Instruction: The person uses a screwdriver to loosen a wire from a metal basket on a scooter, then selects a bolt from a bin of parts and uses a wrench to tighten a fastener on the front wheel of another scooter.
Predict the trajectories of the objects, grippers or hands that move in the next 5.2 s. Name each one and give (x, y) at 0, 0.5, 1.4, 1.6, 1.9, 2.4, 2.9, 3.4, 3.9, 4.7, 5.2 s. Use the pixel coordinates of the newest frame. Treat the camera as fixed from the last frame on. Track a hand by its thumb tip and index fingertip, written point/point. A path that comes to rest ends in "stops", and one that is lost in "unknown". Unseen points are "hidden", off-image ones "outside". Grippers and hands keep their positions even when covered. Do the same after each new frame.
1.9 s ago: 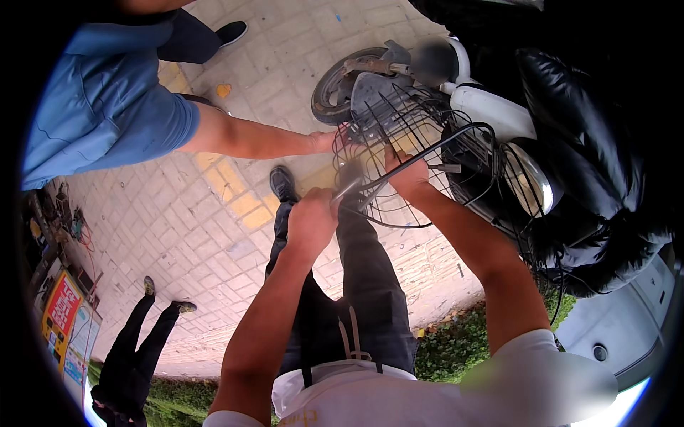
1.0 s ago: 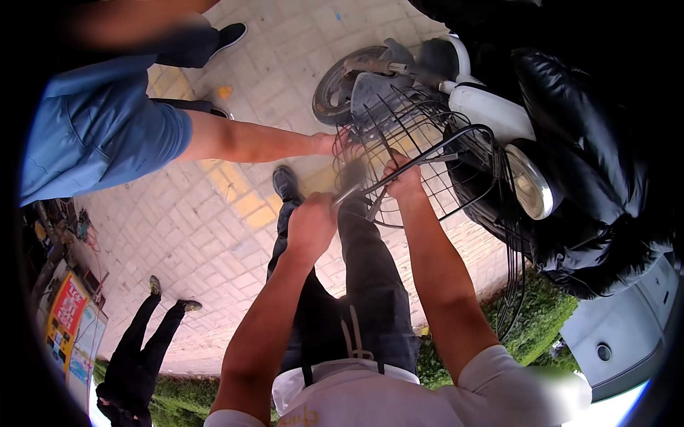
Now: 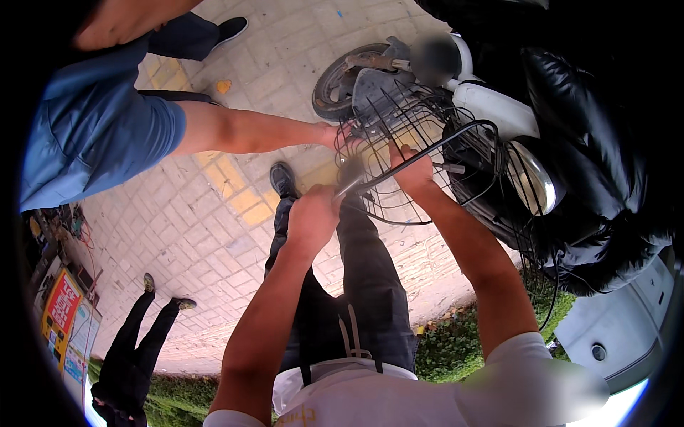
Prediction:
green-handled screwdriver: (333, 200) (335, 200) (328, 199) (317, 201) (309, 214) (320, 214) (321, 217) (309, 196) (350, 152) stops
Y-shaped metal socket wrench: (409, 164) (399, 156) (408, 168) (408, 166) (408, 164) (407, 161) (400, 157) (407, 161) (402, 177) stops
left hand: (338, 198)/(334, 194) (338, 198)/(333, 196) (340, 197)/(334, 193) (337, 197)/(328, 194) (327, 193)/(328, 200) (332, 188)/(330, 207) (333, 189)/(340, 201) (309, 161)/(320, 171) (342, 119)/(359, 131) stops
right hand: (399, 158)/(396, 144) (391, 152)/(391, 145) (400, 165)/(398, 153) (397, 163)/(396, 144) (397, 163)/(396, 144) (397, 159)/(395, 143) (394, 155)/(393, 147) (398, 154)/(396, 147) (398, 172)/(394, 157) (389, 165)/(388, 153) (398, 162)/(403, 172)

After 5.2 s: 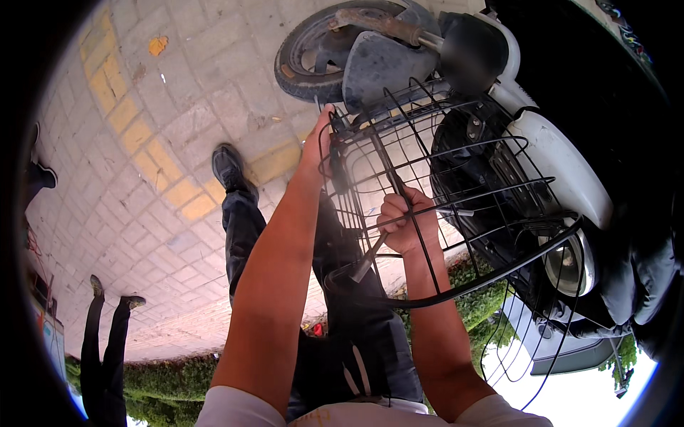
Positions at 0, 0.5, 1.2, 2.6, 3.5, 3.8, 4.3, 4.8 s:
Y-shaped metal socket wrench: (406, 206) (415, 204) (420, 200) stops
right hand: (403, 185)/(411, 204) (410, 198)/(406, 180) (420, 185)/(410, 169) (418, 176)/(417, 181) (409, 187)/(400, 171) stops

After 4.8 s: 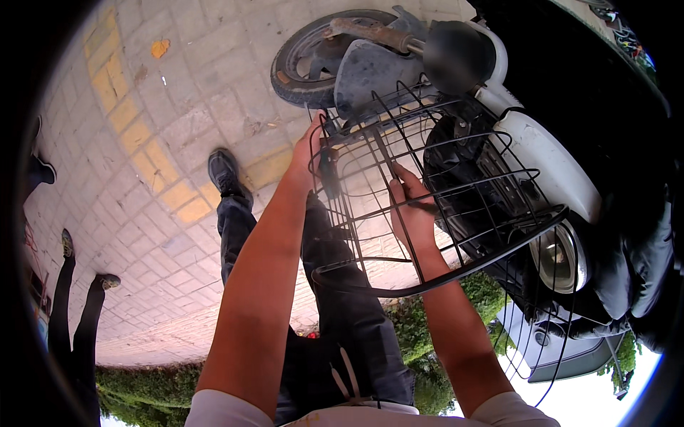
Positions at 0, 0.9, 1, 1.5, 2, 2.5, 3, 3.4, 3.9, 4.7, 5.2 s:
green-handled screwdriver: (325, 157) (323, 156) (324, 157) (324, 158) (325, 159) (325, 159) (324, 159) (326, 159) (325, 160) (297, 193) (222, 275)
Y-shaped metal socket wrench: (406, 195) (410, 197) (410, 204) (397, 202) (396, 204) (396, 203) (397, 202) (401, 205) (404, 206) (401, 204) (397, 194)
left hand: (319, 113)/(333, 131) (319, 112)/(335, 129) (319, 112)/(335, 129) (320, 110)/(336, 130) (320, 112)/(335, 124) (320, 111)/(336, 127) (321, 111)/(334, 129) (321, 114)/(335, 130) (320, 114)/(334, 131) (294, 140)/(302, 156) (203, 237)/(225, 239)
right hand: (394, 182)/(390, 169) (401, 185)/(398, 169) (395, 192)/(393, 176) (389, 196)/(384, 172) (388, 199)/(382, 174) (389, 201)/(383, 170) (387, 185)/(386, 173) (384, 188)/(384, 174) (383, 186)/(385, 176) (397, 190)/(395, 172) (394, 183)/(394, 166)

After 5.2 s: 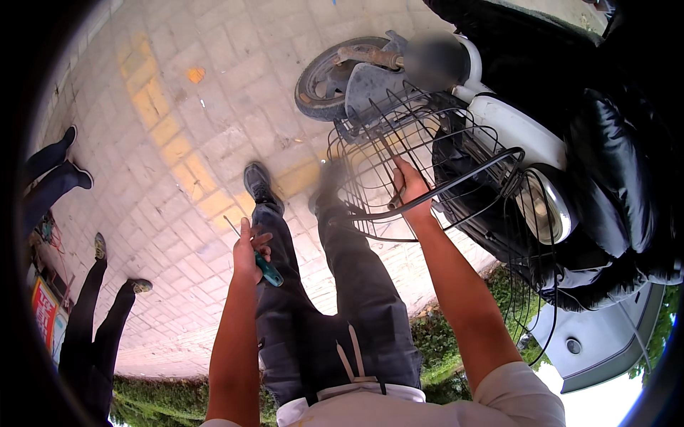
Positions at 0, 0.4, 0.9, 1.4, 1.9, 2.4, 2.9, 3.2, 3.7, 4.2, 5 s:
green-handled screwdriver: (256, 256) (234, 273) (232, 280) (218, 277) (204, 273) (189, 269) (173, 257) (101, 157) (80, 132) (67, 137) hidden
Y-shaped metal socket wrench: (402, 181) (399, 177) (402, 170) (395, 245) (385, 308) (347, 232) hidden hidden hidden hidden hidden
left hand: (243, 219)/(261, 229) (212, 249)/(233, 250) (208, 277)/(228, 273) (194, 327)/(192, 311) (142, 327)/(144, 308) (139, 328)/(146, 317) (79, 270)/(85, 270) unknown
right hand: (398, 172)/(397, 159) (395, 167)/(396, 155) (398, 151)/(405, 158) (395, 274)/(395, 265) (379, 315)/(382, 310) (329, 237)/(333, 239) unknown

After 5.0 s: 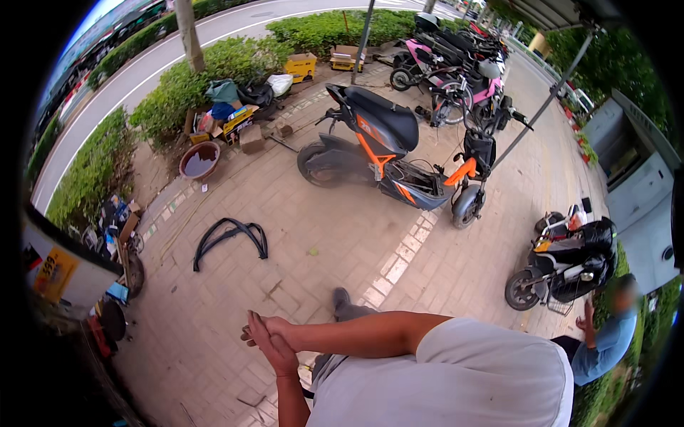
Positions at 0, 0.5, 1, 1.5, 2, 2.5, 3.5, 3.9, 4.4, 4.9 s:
left hand: (269, 331)/(256, 314) (239, 351)/(241, 355) (261, 39)/(260, 28) (148, 91)/(145, 82) (107, 301)/(107, 296) (166, 389)/(175, 398) (140, 424)/(142, 422) (154, 421)/(157, 420) (111, 421)/(113, 420) unknown
right hand: (251, 316)/(245, 332) (377, 254)/(377, 257) (414, 288)/(412, 296) (398, 260)/(400, 265) (318, 289)/(326, 291) (234, 247)/(240, 248) (108, 316)/(110, 314) (77, 345)/(78, 343) unknown

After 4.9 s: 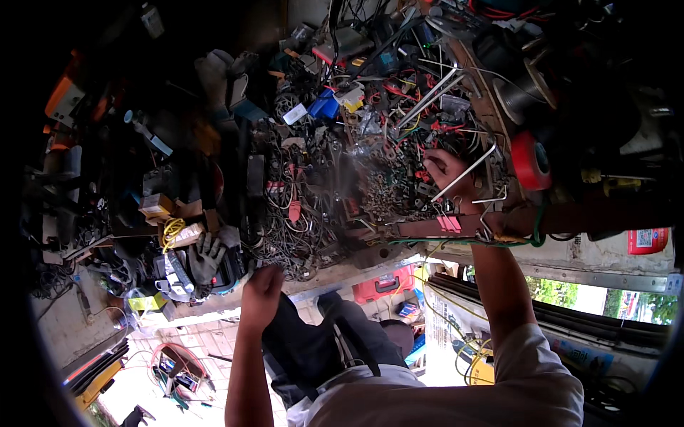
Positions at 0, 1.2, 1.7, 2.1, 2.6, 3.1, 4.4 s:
small silver bolt: hidden (352, 156) (356, 164) (366, 166) hidden hidden (268, 153)
left hand: (280, 279)/(278, 272) (355, 178)/(357, 170) (357, 175)/(360, 170) (360, 170)/(361, 164) (363, 190)/(363, 181) (376, 214)/(380, 215) (267, 158)/(274, 156)
right hand: (425, 164)/(424, 154) (361, 162)/(358, 156) (362, 168)/(360, 159) (374, 171)/(374, 164) (374, 194)/(371, 179) (384, 225)/(387, 215) (398, 163)/(389, 153)

